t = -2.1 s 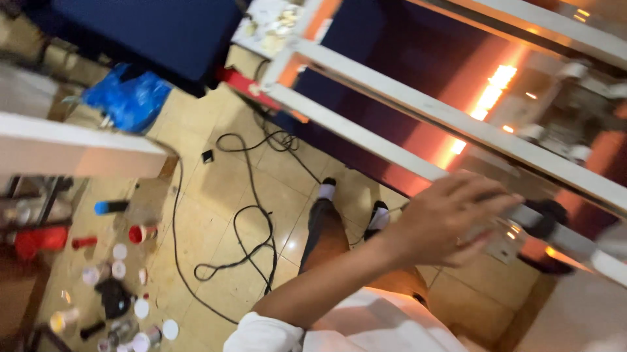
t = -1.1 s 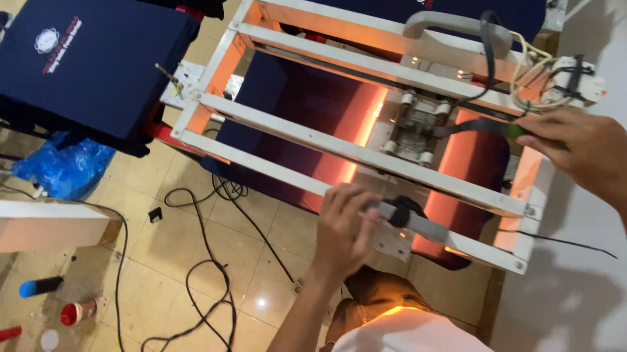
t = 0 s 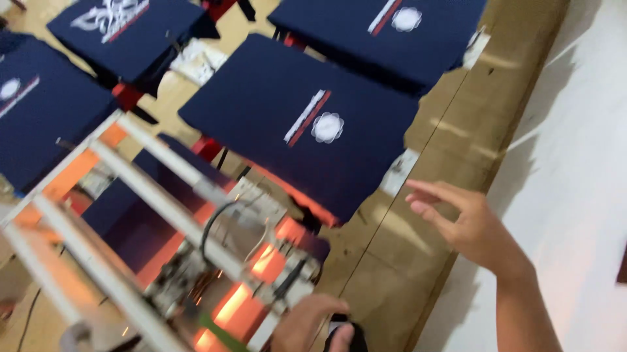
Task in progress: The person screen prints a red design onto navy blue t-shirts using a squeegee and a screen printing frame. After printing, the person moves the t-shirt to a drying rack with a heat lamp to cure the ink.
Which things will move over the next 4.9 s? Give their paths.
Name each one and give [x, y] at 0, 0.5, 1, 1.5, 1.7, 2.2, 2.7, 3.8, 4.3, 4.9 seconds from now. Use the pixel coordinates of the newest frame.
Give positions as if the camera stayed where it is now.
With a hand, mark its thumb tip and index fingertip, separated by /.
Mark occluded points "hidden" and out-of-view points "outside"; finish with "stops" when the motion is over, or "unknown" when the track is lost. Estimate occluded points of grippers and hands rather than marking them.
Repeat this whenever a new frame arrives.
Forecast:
left hand: [346, 319]/[347, 310] [394, 184]/[396, 183] [464, 113]/[465, 111] [491, 62]/[487, 61] [500, 39]/[494, 40] [481, 28]/[472, 11] [435, 9]/[419, 15] [450, 12]/[447, 5] outside outside
right hand: [414, 209]/[406, 186] [511, 160]/[501, 149] [538, 95]/[530, 89] [559, 40]/[549, 38] [557, 16]/[550, 16] outside outside outside outside outside

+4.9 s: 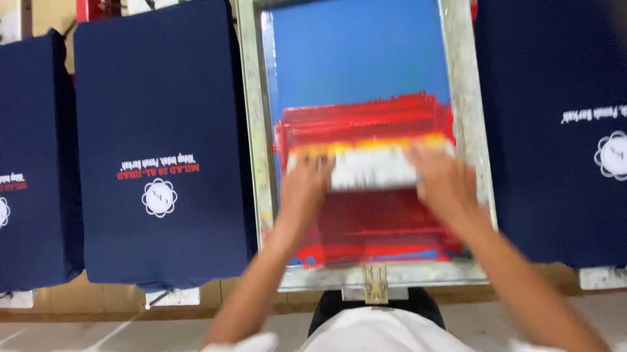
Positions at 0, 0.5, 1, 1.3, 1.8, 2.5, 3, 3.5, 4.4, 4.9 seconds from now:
left hand: [321, 172]/[334, 161] [320, 178]/[330, 163] [331, 235]/[339, 213] [317, 146]/[331, 137] [319, 147]/[329, 135] [326, 216]/[339, 203] [333, 255]/[342, 241] [342, 302]/[343, 273] [253, 226]/[262, 242] [249, 224]/[259, 242]
right hand: [426, 178]/[410, 155] [409, 169]/[398, 158] [438, 240]/[406, 215] [421, 143]/[405, 129] [409, 139]/[397, 130] [441, 221]/[415, 198] [435, 268]/[411, 239] [421, 301]/[411, 266] [504, 216]/[503, 240] [504, 212]/[492, 220]

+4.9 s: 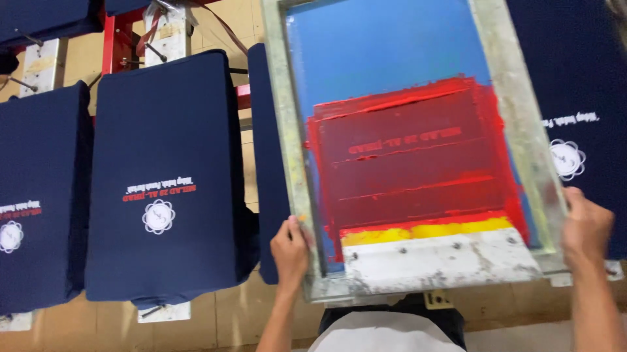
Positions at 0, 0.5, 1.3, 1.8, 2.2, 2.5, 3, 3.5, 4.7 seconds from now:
left hand: [292, 220]/[304, 240] [287, 214]/[293, 237] [298, 215]/[300, 243] [304, 213]/[305, 239] [310, 215]/[304, 239] [310, 216]/[306, 240] [412, 278]/[397, 250] [383, 196]/[380, 186] [365, 203]/[372, 183]

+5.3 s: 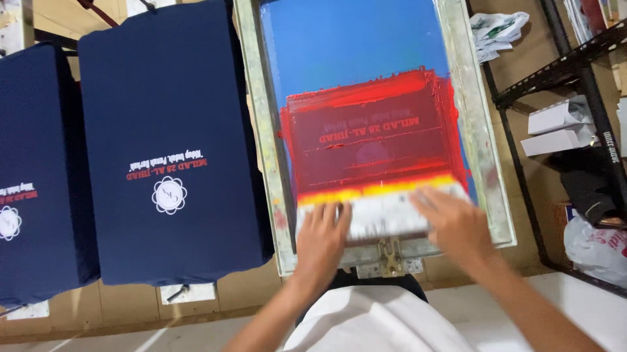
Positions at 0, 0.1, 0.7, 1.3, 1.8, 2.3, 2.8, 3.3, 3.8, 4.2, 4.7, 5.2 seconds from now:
left hand: [338, 219]/[346, 204] [340, 226]/[349, 211] [338, 227]/[349, 209] [334, 188]/[344, 174] [327, 151]/[336, 142] [327, 134]/[338, 123] [325, 123]/[333, 115] [331, 141]/[337, 134] [334, 250]/[349, 226] [265, 294]/[264, 274] [197, 323]/[192, 309] [32, 348]/[30, 337]
right hand: [440, 220]/[413, 197] [443, 227]/[408, 207] [437, 224]/[411, 203] [429, 182]/[412, 167] [416, 142]/[406, 130] [417, 118]/[403, 107] [411, 106]/[395, 99] [415, 133]/[401, 123] [448, 247]/[414, 215] [362, 246]/[355, 221] [287, 251]/[271, 248] [139, 247]/[121, 248]

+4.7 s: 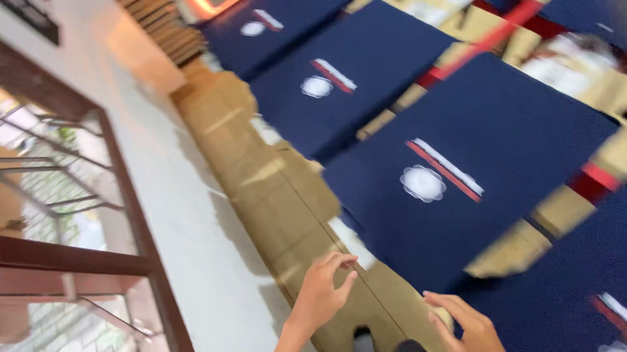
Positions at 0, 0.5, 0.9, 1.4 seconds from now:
left hand: [351, 273]/[355, 261] [257, 157]/[261, 151] [173, 68]/[177, 66] outside
right hand: [430, 314]/[424, 296] [338, 178]/[331, 166] [250, 91]/[246, 83] [229, 13]/[239, 2]

